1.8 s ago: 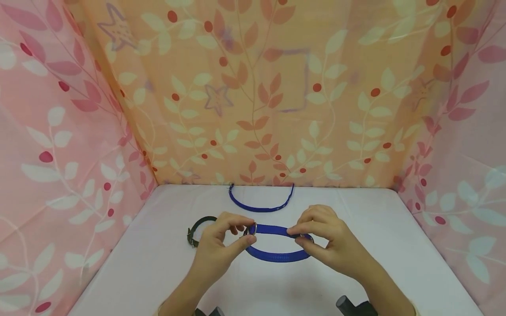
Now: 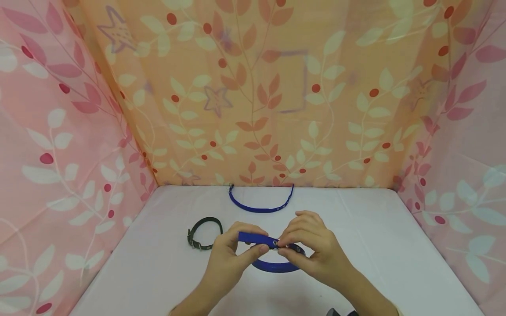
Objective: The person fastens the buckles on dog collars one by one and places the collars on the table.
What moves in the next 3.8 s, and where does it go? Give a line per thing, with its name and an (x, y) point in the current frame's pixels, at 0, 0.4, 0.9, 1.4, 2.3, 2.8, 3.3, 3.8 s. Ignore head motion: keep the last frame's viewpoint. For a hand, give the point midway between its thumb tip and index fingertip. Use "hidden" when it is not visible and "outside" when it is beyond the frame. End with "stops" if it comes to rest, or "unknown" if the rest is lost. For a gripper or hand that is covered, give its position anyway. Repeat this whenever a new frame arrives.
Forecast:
blue dog collar: (274, 254) (273, 256) (267, 255) (271, 259) (270, 258) (266, 262) stops
left hand: (266, 243) (264, 242) (265, 241) (277, 253) (270, 250) stops
right hand: (278, 252) (275, 251) (272, 253) (279, 243) (287, 231) (287, 233) (296, 238) (292, 242)

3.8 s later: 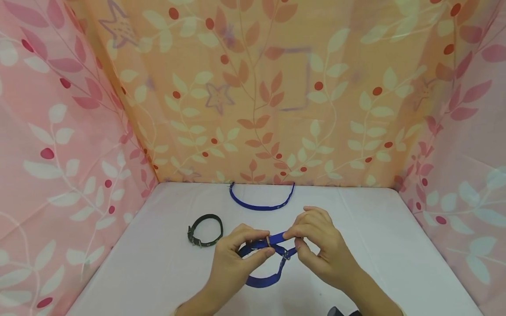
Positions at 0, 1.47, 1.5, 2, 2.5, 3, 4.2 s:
blue dog collar: (266, 261) (269, 262) (270, 262) (270, 253) (271, 250) (271, 249) (269, 243)
left hand: (270, 244) (274, 249) (274, 248) (274, 246) (269, 245) (258, 238) (251, 226)
right hand: (292, 241) (283, 251) (284, 251) (285, 249) (280, 249) (282, 246) (285, 242)

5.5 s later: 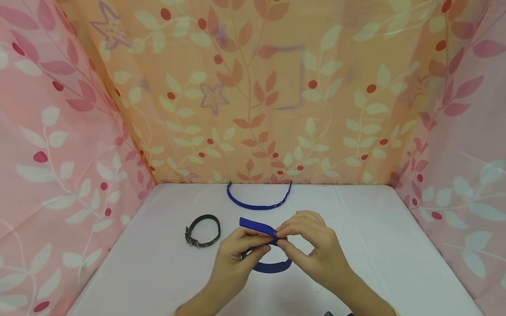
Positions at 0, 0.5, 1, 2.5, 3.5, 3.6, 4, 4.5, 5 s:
blue dog collar: (268, 248) (268, 249) (268, 251) (264, 253) (265, 251) (265, 248) (262, 240) (266, 227) (272, 220)
left hand: (270, 246) (269, 245) (270, 244) (267, 244) (264, 241) (259, 238) (245, 234) (239, 224) (243, 218)
right hand: (276, 240) (276, 239) (277, 239) (283, 241) (281, 240) (284, 239) (285, 248) (297, 234) (297, 228)

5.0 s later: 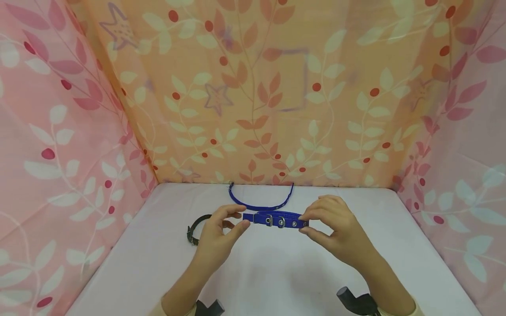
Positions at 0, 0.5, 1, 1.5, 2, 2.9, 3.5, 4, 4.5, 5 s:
blue dog collar: (275, 219) (275, 219) (274, 223) (274, 217) (272, 212) (258, 221) (258, 226) (259, 229) (262, 233) (262, 235)
left hand: (247, 217) (252, 220) (253, 220) (252, 218) (248, 215) (240, 223) (240, 228) (243, 231) (246, 237) (246, 239)
right hand: (300, 227) (295, 236) (293, 228) (293, 222) (293, 215) (272, 225) (268, 230) (270, 232) (273, 236) (273, 238)

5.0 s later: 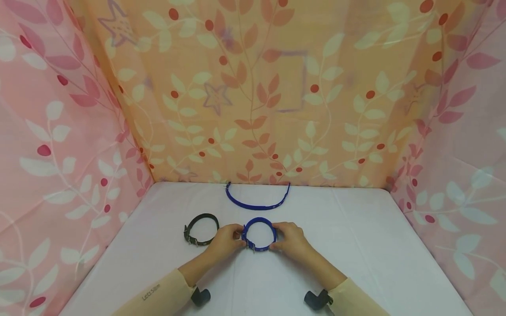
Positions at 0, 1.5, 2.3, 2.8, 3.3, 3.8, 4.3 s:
left hand: (244, 238) (231, 188) (228, 190) (224, 194) (224, 189) (226, 180) (227, 181)
right hand: (270, 237) (282, 193) (283, 194) (285, 198) (282, 190) (279, 181) (278, 186)

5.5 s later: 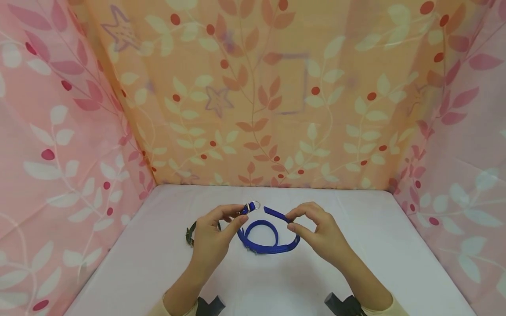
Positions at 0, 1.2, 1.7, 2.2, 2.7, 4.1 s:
blue dog collar: (269, 243) (274, 244) (274, 244) (273, 245) (281, 257) (276, 243)
left hand: (244, 214) (254, 225) (254, 224) (259, 228) (257, 231) (235, 235)

